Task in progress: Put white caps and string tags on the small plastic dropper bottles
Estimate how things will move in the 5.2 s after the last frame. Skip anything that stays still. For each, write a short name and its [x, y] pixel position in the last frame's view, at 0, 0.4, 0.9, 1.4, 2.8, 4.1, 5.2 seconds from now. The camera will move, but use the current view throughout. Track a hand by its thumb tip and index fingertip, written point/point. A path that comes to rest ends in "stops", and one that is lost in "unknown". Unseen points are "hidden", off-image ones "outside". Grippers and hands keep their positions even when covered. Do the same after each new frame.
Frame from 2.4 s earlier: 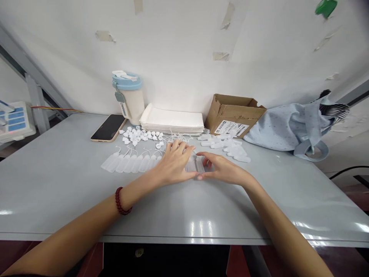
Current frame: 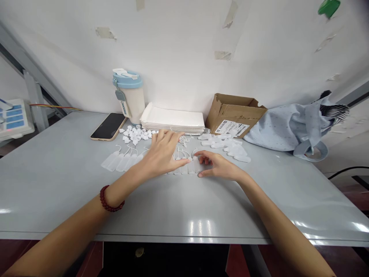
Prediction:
small translucent dropper bottle: hidden hidden hidden [218, 143] [195, 148] [197, 153] [225, 137]
white dropper tip with string tether: hidden hidden hidden [165, 125] [187, 138] [197, 144] [231, 128]
left hand: [188, 159]/[185, 135] [170, 142]/[174, 139] [183, 146]/[184, 141] [164, 127]/[168, 121] [184, 145]/[189, 130] [191, 158]/[188, 142] [197, 148]/[197, 149]
right hand: [199, 176]/[193, 157] [208, 162]/[205, 147] [221, 150]/[212, 144] [227, 149]/[217, 146] [201, 156]/[200, 144] [199, 156]/[194, 144] [224, 137]/[222, 134]

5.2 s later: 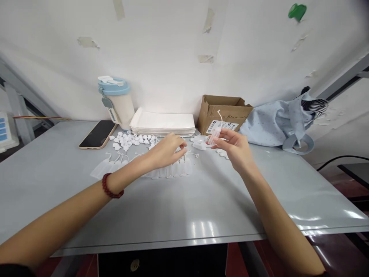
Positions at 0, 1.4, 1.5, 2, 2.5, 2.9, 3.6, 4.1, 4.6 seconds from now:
small translucent dropper bottle: [214, 138] [202, 156] [200, 158] [195, 164] stops
white dropper tip with string tether: [219, 129] [202, 150] [200, 151] hidden hidden hidden [192, 159] stops
left hand: [187, 151]/[187, 151] [199, 162]/[198, 148] [202, 168]/[199, 150] [197, 171]/[193, 160] [197, 174]/[192, 161] [198, 175]/[191, 161] [166, 142]/[167, 146] [168, 150]/[169, 154] [172, 142]/[173, 145]
right hand: [211, 138]/[210, 135] [201, 157]/[203, 159] [200, 159]/[202, 161] [199, 166]/[198, 168] [197, 167]/[195, 166] [197, 166]/[195, 164] [203, 150]/[200, 146] [200, 149]/[199, 146] [205, 143]/[206, 141]

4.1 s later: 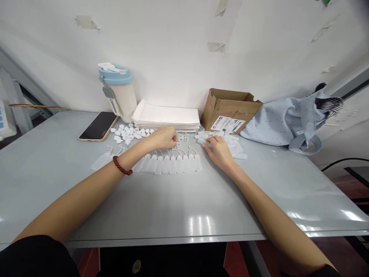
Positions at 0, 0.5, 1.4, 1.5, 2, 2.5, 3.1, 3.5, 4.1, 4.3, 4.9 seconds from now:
white dropper tip with string tether: [176, 139] [178, 134] [193, 128] [194, 128] [194, 129] [195, 130] [198, 137] [202, 139] [203, 133] [207, 132] [209, 135]
left hand: [172, 145]/[172, 149] [175, 136]/[177, 140] [193, 128]/[194, 132] [194, 129]/[194, 133] [193, 129]/[194, 132] [194, 129]/[194, 133] [198, 142]/[198, 144] [206, 141]/[205, 146] [203, 141]/[206, 144] [202, 147]/[206, 135] [208, 152]/[210, 141]
right hand: [204, 145]/[203, 142] [210, 139]/[211, 137] [203, 144]/[203, 139] [203, 144]/[204, 136] [203, 144]/[203, 133] [202, 145]/[202, 134] [202, 144]/[202, 137] [196, 149]/[200, 140] [200, 145]/[203, 135] [204, 141]/[206, 134] [205, 141]/[207, 140]

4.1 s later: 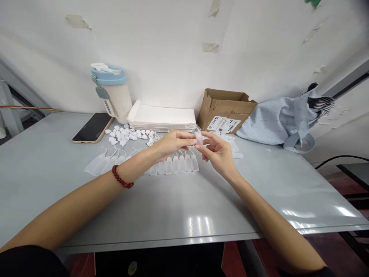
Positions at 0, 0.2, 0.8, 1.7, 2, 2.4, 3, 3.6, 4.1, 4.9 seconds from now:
small translucent dropper bottle: [199, 139] [202, 139] [202, 142] [201, 161] [201, 161] [201, 162] [203, 162] [208, 161] [207, 161] [201, 163]
white dropper tip with string tether: [198, 133] [202, 132] [204, 135] hidden hidden hidden [200, 155] [204, 154] [203, 153] [198, 155]
left hand: [198, 141]/[201, 144] [198, 147]/[201, 135] [204, 152]/[206, 141] [204, 168]/[202, 161] [204, 168]/[201, 161] [205, 171]/[200, 162] [193, 135]/[185, 147] stops
right hand: [195, 145]/[199, 135] [199, 141]/[201, 134] [200, 141]/[202, 140] [204, 157]/[208, 168] [206, 159]/[210, 168] [204, 160]/[210, 164] [204, 158]/[201, 159] [210, 172]/[202, 152] [211, 169]/[202, 155] [201, 173]/[197, 155]

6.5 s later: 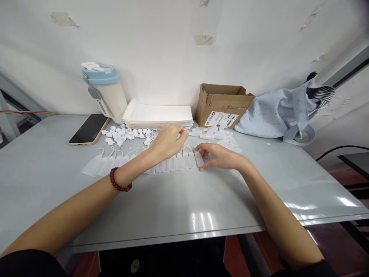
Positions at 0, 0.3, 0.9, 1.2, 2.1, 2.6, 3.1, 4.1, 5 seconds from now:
left hand: [187, 130]/[182, 142] [187, 130]/[181, 142] [185, 128]/[181, 140] [185, 128]/[181, 140] [185, 128]/[181, 140] [185, 127]/[181, 140] [185, 127]/[181, 140] [174, 127]/[179, 132] [174, 134]/[173, 139]
right hand: [200, 169]/[195, 153] [199, 170]/[195, 153] [199, 171]/[194, 151] [200, 171]/[195, 153] [198, 169]/[194, 153] [199, 171]/[194, 152] [200, 169]/[195, 153] [199, 170]/[194, 153] [217, 133]/[216, 130]

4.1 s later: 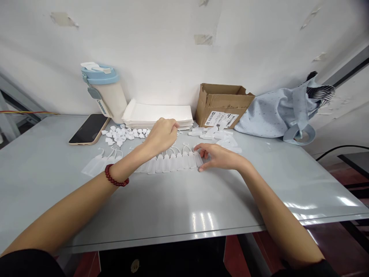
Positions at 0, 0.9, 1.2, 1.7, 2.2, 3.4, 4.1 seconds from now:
small translucent dropper bottle: hidden hidden [208, 137] [208, 133] [205, 132] [195, 138] [197, 139]
white dropper tip with string tether: hidden [175, 134] [177, 120] [171, 109] [171, 121] [192, 131] [196, 130]
left hand: [174, 127]/[179, 132] [174, 134]/[173, 139] [178, 121]/[176, 124] [173, 110]/[172, 110] [172, 122]/[172, 125] [190, 134]/[192, 136] [193, 139]/[201, 134]
right hand: [199, 170]/[193, 152] [217, 133]/[216, 129] [210, 140]/[205, 136] [209, 137]/[205, 128] [209, 136]/[202, 128] [195, 142]/[193, 136] [197, 139]/[196, 131]

